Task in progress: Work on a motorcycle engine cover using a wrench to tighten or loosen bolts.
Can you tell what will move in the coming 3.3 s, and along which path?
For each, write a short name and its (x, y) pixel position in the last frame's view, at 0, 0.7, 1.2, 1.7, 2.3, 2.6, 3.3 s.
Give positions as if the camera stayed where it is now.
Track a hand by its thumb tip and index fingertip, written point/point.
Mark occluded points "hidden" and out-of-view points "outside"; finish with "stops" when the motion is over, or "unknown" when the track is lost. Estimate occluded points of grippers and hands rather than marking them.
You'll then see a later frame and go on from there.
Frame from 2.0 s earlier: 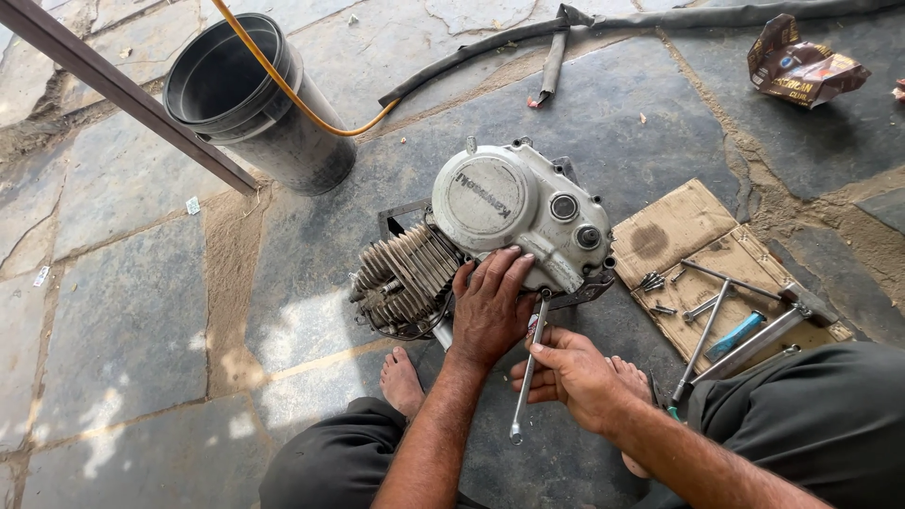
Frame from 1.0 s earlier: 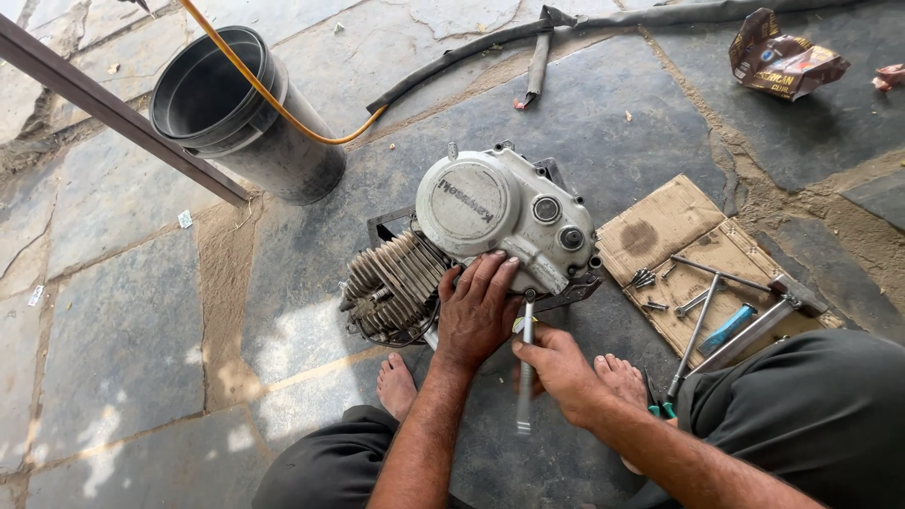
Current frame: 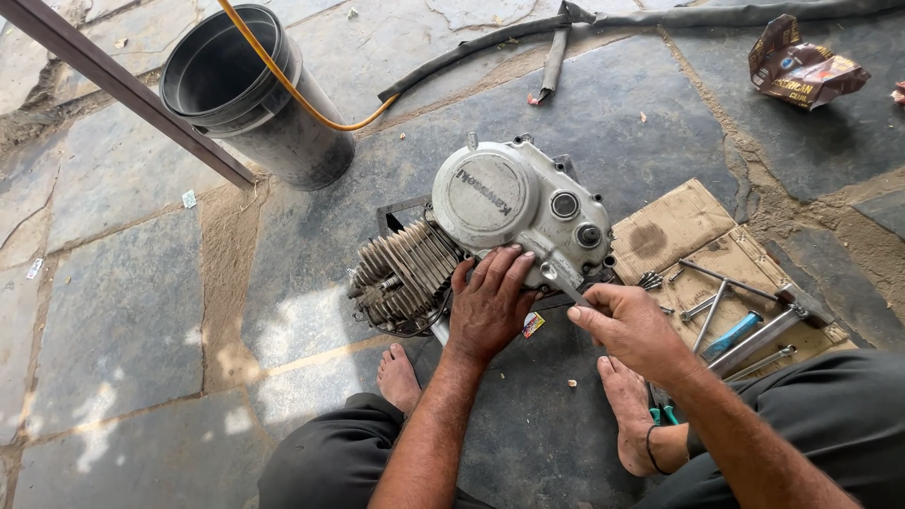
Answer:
silver double-ended ring wrench: (597, 315) (556, 360) (619, 300) (690, 228) outside outside (899, 203)
left hand: (541, 299)/(529, 257) (545, 285)/(529, 256) (540, 295)/(526, 261) (577, 323)/(536, 313) (552, 431)/(536, 415) (552, 449)/(537, 446) (634, 358)/(630, 364)
right hand: (575, 311)/(581, 316) (552, 338)/(541, 342) (622, 290)/(613, 288) (706, 235)/(694, 236) outside outside outside

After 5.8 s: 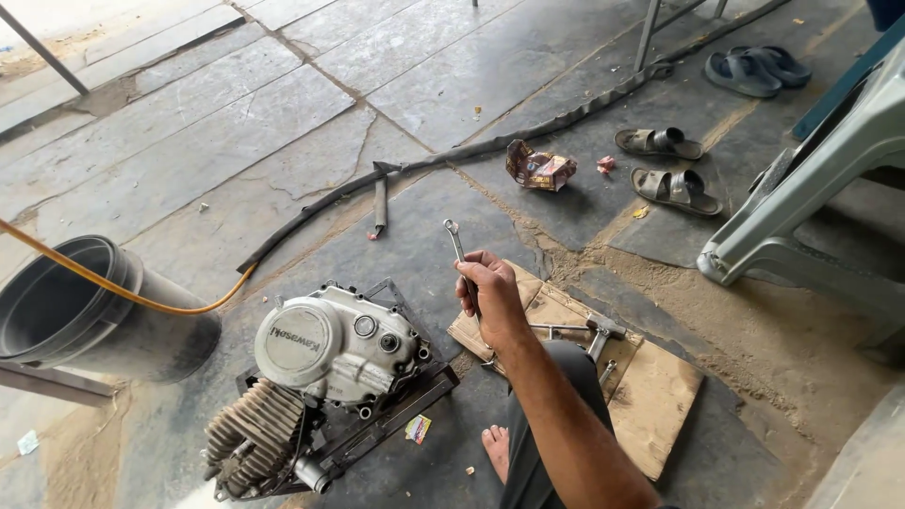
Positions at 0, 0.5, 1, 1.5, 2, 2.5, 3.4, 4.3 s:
silver double-ended ring wrench: (465, 273) (464, 275) (470, 294) (463, 296) (474, 265) (455, 348) (460, 475) (461, 385)
right hand: (461, 263)/(459, 265) (459, 266)/(457, 267) (461, 268)/(459, 268) (458, 276)/(455, 276) (467, 237)/(465, 242) (442, 328)/(442, 331) (442, 461)/(440, 461) (440, 391)/(440, 372)

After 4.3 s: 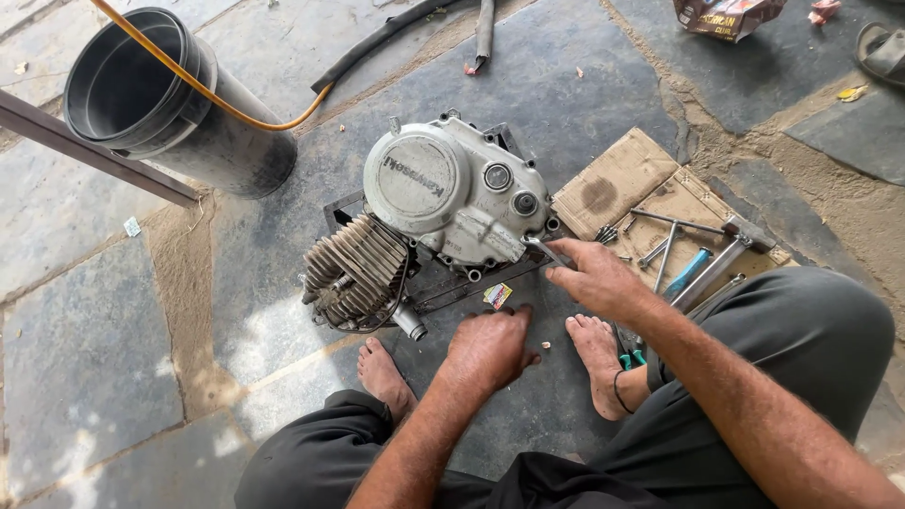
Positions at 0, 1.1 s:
right hand: (549, 270)/(546, 250) (558, 244)/(564, 247)

